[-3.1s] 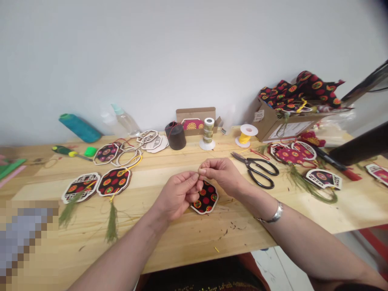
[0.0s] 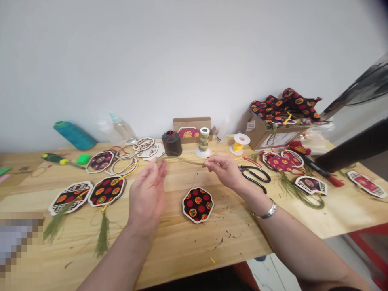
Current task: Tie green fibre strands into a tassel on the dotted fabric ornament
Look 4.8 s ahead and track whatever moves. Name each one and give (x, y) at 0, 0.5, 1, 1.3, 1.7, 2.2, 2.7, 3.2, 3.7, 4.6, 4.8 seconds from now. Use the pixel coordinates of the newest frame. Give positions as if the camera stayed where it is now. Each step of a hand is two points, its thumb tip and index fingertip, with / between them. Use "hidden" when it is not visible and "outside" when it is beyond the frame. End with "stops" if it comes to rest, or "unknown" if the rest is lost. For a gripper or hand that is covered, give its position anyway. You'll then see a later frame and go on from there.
green fibre bundle: (189, 162) (193, 184) (196, 180) (196, 180) (192, 176) (180, 182) (179, 180) (182, 181) (181, 181) (188, 181) (188, 181)
black scissors: (252, 174) (252, 174) (252, 174) (252, 174) (252, 174) (252, 174) (252, 174) (245, 175) (243, 177) (223, 182) (223, 181)
left hand: (160, 164)/(159, 161) (192, 178)/(196, 165) (196, 184)/(199, 175) (193, 185)/(199, 180) (185, 182)/(192, 181) (183, 175)/(184, 187) (184, 174)/(185, 181) (186, 176)/(188, 178) (186, 175)/(187, 179) (191, 179)/(192, 183) (190, 179)/(192, 182)
right hand: (205, 163)/(205, 170) (199, 178)/(196, 185) (200, 177)/(198, 182) (199, 178)/(198, 184) (199, 172)/(201, 175) (201, 127)/(202, 131) (233, 131)/(228, 131) (253, 181)/(250, 175) (248, 175)/(230, 183) (226, 172)/(214, 199) (224, 173)/(215, 198)

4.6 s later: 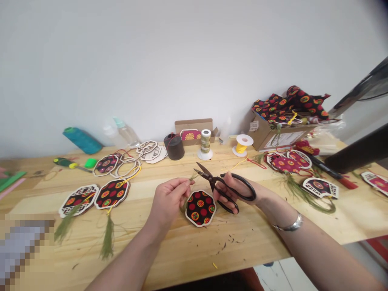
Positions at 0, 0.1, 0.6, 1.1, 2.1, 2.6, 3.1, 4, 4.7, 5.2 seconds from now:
green fibre bundle: (189, 184) (189, 184) (187, 183) (167, 166) (175, 175) (178, 175) (182, 177) (172, 168) (168, 167) (170, 170)
black scissors: (224, 186) (224, 185) (223, 185) (245, 228) (263, 184) (260, 181) stops
left hand: (192, 182)/(194, 186) (192, 182)/(194, 185) (190, 181)/(192, 184) (166, 170)/(169, 176) (178, 174)/(180, 173) (181, 177)/(183, 176) (185, 177)/(187, 178) (176, 172)/(176, 172) (174, 172)/(174, 172) (175, 173)/(174, 174)
right hand: (227, 175)/(216, 202) (225, 176)/(217, 202) (219, 181)/(222, 198) (256, 260)/(257, 233) (263, 187)/(266, 183) (221, 171)/(208, 172) (207, 154)/(210, 159) (204, 142)/(201, 145) (249, 257)/(230, 250) (202, 149)/(206, 147)

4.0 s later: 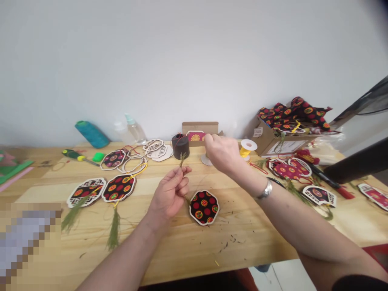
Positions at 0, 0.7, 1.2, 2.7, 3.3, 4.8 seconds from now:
green fibre bundle: (181, 166) (178, 165) (180, 167) hidden (198, 182) (198, 183)
olive green thread spool: (206, 158) (206, 158) (210, 143) (216, 141) stops
left hand: (185, 169)/(185, 170) (183, 169)/(183, 169) (184, 170)/(183, 171) (210, 196)/(218, 191) (200, 184)/(203, 176) (202, 181)/(204, 180)
right hand: (212, 144)/(208, 145) (258, 249)/(239, 242) (208, 150)/(211, 149) (218, 161)/(214, 166) (214, 163)/(215, 171) (200, 184)/(199, 193)

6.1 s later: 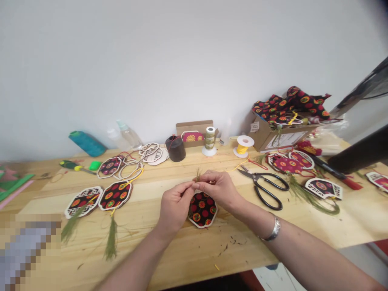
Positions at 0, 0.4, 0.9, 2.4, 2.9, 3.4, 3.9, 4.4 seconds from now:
green fibre bundle: (196, 181) (198, 182) (198, 181) (199, 189) (199, 186) (203, 184) (204, 177) (213, 168)
left hand: (196, 186)/(199, 182) (198, 185)/(201, 185) (200, 186)/(202, 190) (202, 190)/(203, 196) (202, 190)/(205, 193) (204, 190)/(206, 197) (196, 185)/(201, 188) (198, 186)/(203, 187)
right hand: (193, 184)/(197, 189) (197, 180)/(198, 187) (200, 173)/(199, 180) (199, 187)/(200, 188) (198, 183)/(204, 187) (204, 174)/(202, 181) (213, 162)/(219, 168) (219, 154)/(224, 160)

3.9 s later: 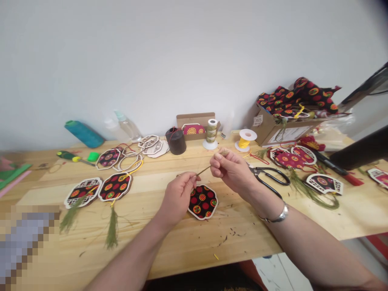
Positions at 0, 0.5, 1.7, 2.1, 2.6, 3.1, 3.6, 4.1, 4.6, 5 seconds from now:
green fibre bundle: (204, 170) (215, 161) (192, 183) (193, 188) (214, 162) (199, 184) (196, 181) (192, 185) (192, 194) (193, 193)
left hand: (196, 178)/(201, 181) (199, 178)/(204, 180) (195, 175)/(198, 177) (190, 176)/(195, 173) (172, 164)/(164, 154) (202, 180)/(204, 187) (202, 183)/(196, 190) (195, 177)/(197, 179) stops
right hand: (215, 155)/(220, 161) (221, 147)/(226, 153) (200, 205)/(195, 211) (200, 206)/(203, 209) (220, 149)/(225, 154) (205, 181)/(199, 184) (201, 198)/(195, 202) (202, 209)/(194, 214) (197, 224)/(196, 232) (199, 227)/(198, 232)

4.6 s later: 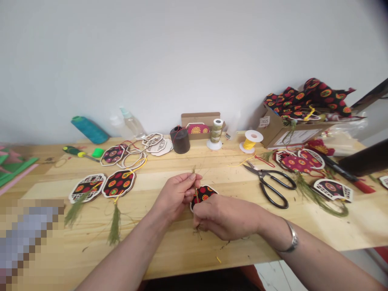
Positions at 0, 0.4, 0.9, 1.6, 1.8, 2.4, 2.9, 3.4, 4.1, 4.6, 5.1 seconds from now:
green fibre bundle: (196, 194) (197, 194) (197, 195) (191, 212) (188, 213) (191, 212) (191, 213) (190, 213) (193, 218) stops
black scissors: (269, 180) (269, 180) (269, 180) (269, 180) (262, 179) (267, 181) (269, 181) (251, 186) (232, 190) stops
right hand: (201, 226)/(199, 233) (202, 228)/(202, 234) (204, 228)/(202, 235) (210, 190)/(218, 197) (265, 181)/(265, 186) (277, 192)/(275, 188) (276, 191)/(274, 183) (244, 193)/(239, 194) (227, 196)/(233, 203) (226, 196)/(238, 200) (225, 193)/(239, 200)

